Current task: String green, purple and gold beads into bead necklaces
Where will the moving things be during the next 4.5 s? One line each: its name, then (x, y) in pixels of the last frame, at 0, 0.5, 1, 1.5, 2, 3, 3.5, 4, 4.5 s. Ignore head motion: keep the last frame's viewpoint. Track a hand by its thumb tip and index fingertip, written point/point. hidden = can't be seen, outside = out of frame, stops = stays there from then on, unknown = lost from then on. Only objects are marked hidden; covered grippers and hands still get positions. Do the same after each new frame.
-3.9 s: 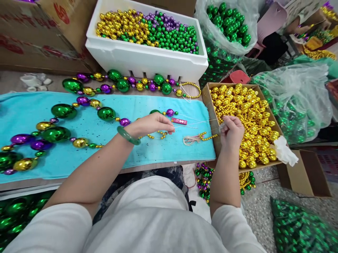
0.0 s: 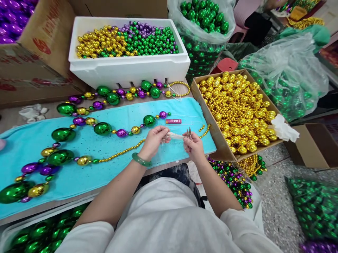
green, purple and gold bead necklace strand: (102, 129) (99, 128) (102, 128) (102, 128) (102, 128) (105, 127) (93, 128) (83, 132) (85, 129)
small thread snips with white cord loop: (187, 136) (180, 138) (179, 137) (181, 138) (180, 138) (196, 129) (181, 125) (191, 136) (191, 136)
left hand: (170, 129)/(168, 130) (164, 122)/(164, 125) (173, 131)/(176, 133) (176, 135)/(179, 139) (175, 136)/(175, 142) (161, 130)/(161, 133) (137, 128)/(142, 130) (125, 129)/(132, 126) (139, 138)/(143, 138)
right hand: (184, 136)/(184, 135) (179, 141)/(175, 140) (182, 138)/(177, 145) (182, 139)/(178, 140) (181, 138)/(177, 141) (194, 132)/(193, 130) (174, 128)/(172, 126) (137, 133)/(142, 135) (139, 129)/(137, 132)

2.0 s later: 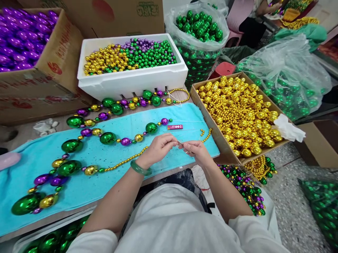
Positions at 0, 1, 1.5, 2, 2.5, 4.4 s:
green, purple and gold bead necklace strand: (107, 138) (111, 138) (99, 140) (90, 143) (93, 141) (114, 128)
small thread snips with white cord loop: (182, 144) (198, 134) (183, 130) (193, 141) stops
left hand: (177, 142)/(177, 148) (162, 137)/(163, 140) (140, 137)/(144, 138) (128, 138)/(136, 135) (142, 146)/(146, 146) (110, 142)/(117, 141)
right hand: (183, 144)/(179, 147) (195, 136)/(195, 135) (176, 134)/(174, 132) (140, 141)/(145, 143) (142, 138)/(140, 140) unknown

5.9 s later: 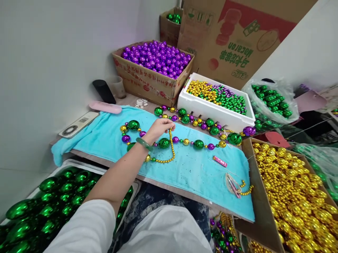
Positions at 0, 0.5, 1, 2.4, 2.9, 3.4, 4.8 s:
green, purple and gold bead necklace strand: (175, 141) (180, 143) (189, 153) (169, 142) (172, 141) (174, 131) (178, 133)
left hand: (176, 126)/(174, 128) (181, 125)/(179, 128) (216, 135)/(208, 137) (156, 153)/(154, 145) (137, 154)/(145, 150) (149, 134)/(146, 134) (219, 156)/(215, 155)

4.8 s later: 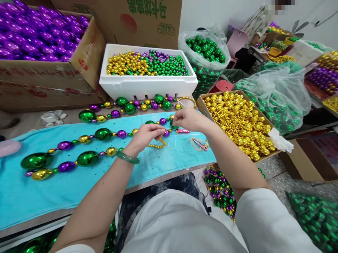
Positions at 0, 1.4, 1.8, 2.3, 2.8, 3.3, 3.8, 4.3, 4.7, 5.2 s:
green, purple and gold bead necklace strand: (103, 134) (120, 133) (121, 134) (114, 135) (117, 134) (116, 134) (116, 134) (114, 134) (114, 133) (119, 133)
small thread snips with white cord loop: (200, 144) (200, 142) (209, 139) (200, 141) (184, 147) (183, 145) (183, 144) (182, 143) (187, 144) (189, 162)
left hand: (167, 131)/(166, 131) (170, 128)/(167, 128) (171, 128)/(167, 129) (174, 128)/(170, 129) (170, 125)/(166, 126) (176, 130)/(173, 133) (178, 131)/(174, 133) (175, 130)/(173, 133) (173, 131)/(175, 133) (167, 125)/(166, 128)
right hand: (175, 124)/(176, 126) (201, 144)/(202, 146) (209, 136)/(209, 142) (196, 138)/(197, 139) (181, 133)/(172, 143) (178, 131)/(173, 140) (178, 131)/(174, 141) (178, 131)/(174, 140) (187, 129)/(184, 136) (172, 143)/(172, 140)

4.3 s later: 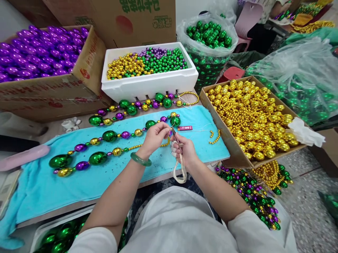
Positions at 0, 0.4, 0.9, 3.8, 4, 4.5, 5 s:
green, purple and gold bead necklace strand: (109, 136) (109, 135) (113, 136) hidden (121, 125) (103, 136) (108, 136)
small thread snips with white cord loop: (177, 142) (182, 143) (189, 161) (198, 137) stops
left hand: (171, 129)/(170, 132) (169, 129)/(172, 132) (162, 124)/(162, 127) unknown
right hand: (175, 130)/(172, 139) (184, 126)/(182, 134) (172, 141)/(173, 138) unknown

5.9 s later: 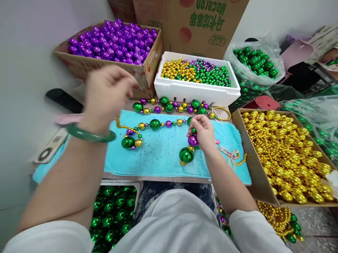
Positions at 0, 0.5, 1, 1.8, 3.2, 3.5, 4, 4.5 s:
left hand: (135, 82)/(136, 85) (174, 135)/(174, 139) (175, 135)/(175, 138) (172, 140)/(173, 140) (171, 138)/(171, 134) (170, 138)/(173, 139) (169, 139)/(170, 141) (167, 136)/(166, 140)
right hand: (191, 119)/(194, 122) (182, 134)/(183, 135) (177, 134)/(175, 136) (182, 131)/(181, 132) (172, 137)/(173, 137) (173, 139)/(174, 138) (172, 139)/(174, 139) (172, 143)/(168, 141)

